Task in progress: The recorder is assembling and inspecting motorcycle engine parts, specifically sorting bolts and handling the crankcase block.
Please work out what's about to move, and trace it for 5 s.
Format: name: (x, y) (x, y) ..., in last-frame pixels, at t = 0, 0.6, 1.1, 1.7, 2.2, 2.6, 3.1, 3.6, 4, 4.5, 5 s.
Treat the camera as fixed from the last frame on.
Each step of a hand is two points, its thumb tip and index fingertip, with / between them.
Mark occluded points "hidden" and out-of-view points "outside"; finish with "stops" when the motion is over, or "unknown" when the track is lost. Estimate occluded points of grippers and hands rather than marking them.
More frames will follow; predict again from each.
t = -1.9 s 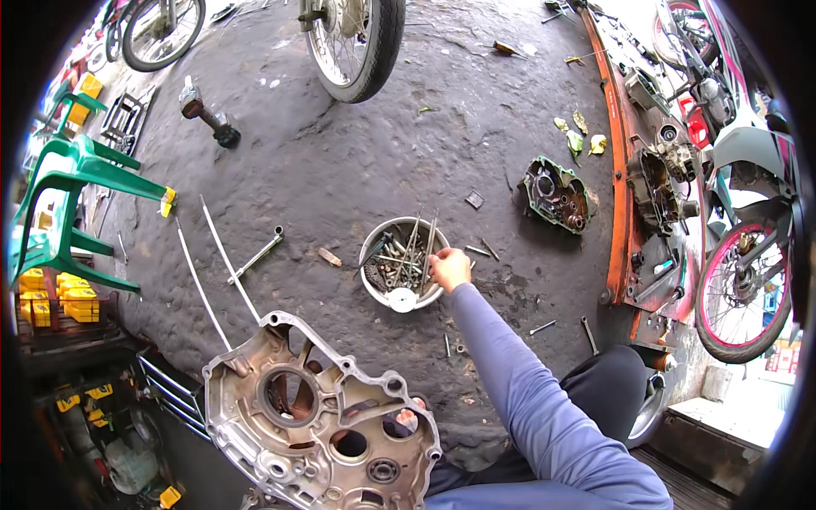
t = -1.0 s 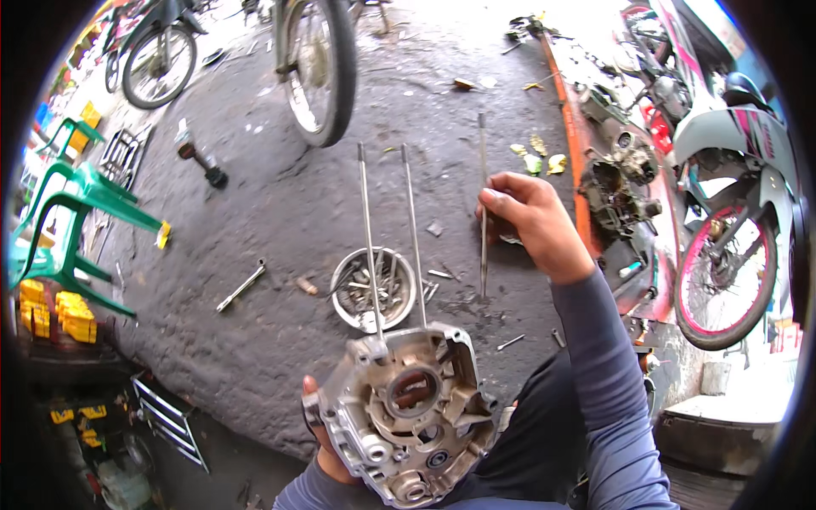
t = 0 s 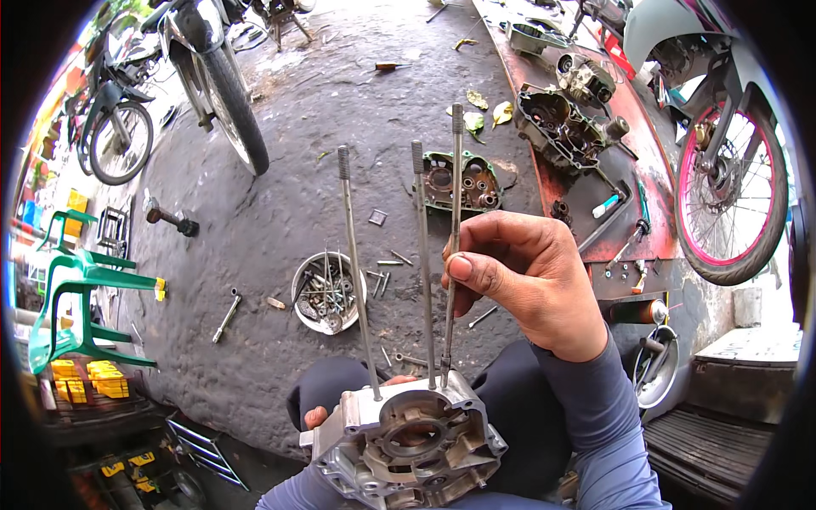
long steel stud bolt: (454, 245) (426, 261) (426, 268) (438, 257) (431, 265) (432, 260) (432, 261) stops
left hand: (294, 407)/(417, 378) (286, 422)/(410, 387) (305, 431)/(389, 396) (297, 417)/(401, 384) (294, 417)/(402, 387) (293, 422)/(404, 385) (293, 422)/(403, 385) (280, 424)/(421, 387) (294, 417)/(420, 383) (304, 415)/(424, 381) (304, 410)/(416, 377)
right hand: (457, 264)/(452, 257) (428, 282)/(426, 274) (429, 293)/(426, 278) (439, 278)/(436, 271) stops

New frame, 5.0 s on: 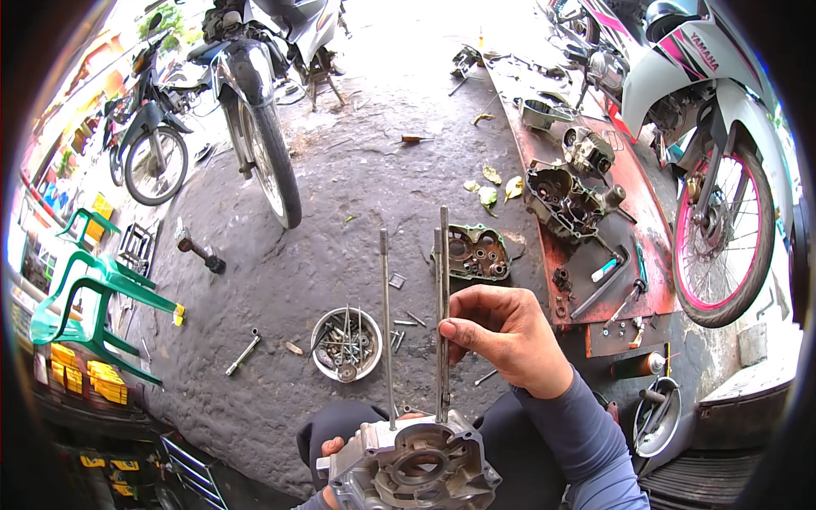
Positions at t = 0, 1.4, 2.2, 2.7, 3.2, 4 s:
silver crankcase half with two studs: (412, 467) hidden hidden (423, 452) (412, 454) (355, 457)
long steel stud bolt: (445, 314) (185, 379) (487, 284) (477, 288) (484, 270) (456, 274)
right hand: (444, 325)/(442, 322) (251, 413)/(246, 401) (486, 289)/(483, 286) (477, 294)/(478, 292) (486, 262)/(484, 262) (455, 261)/(454, 263)

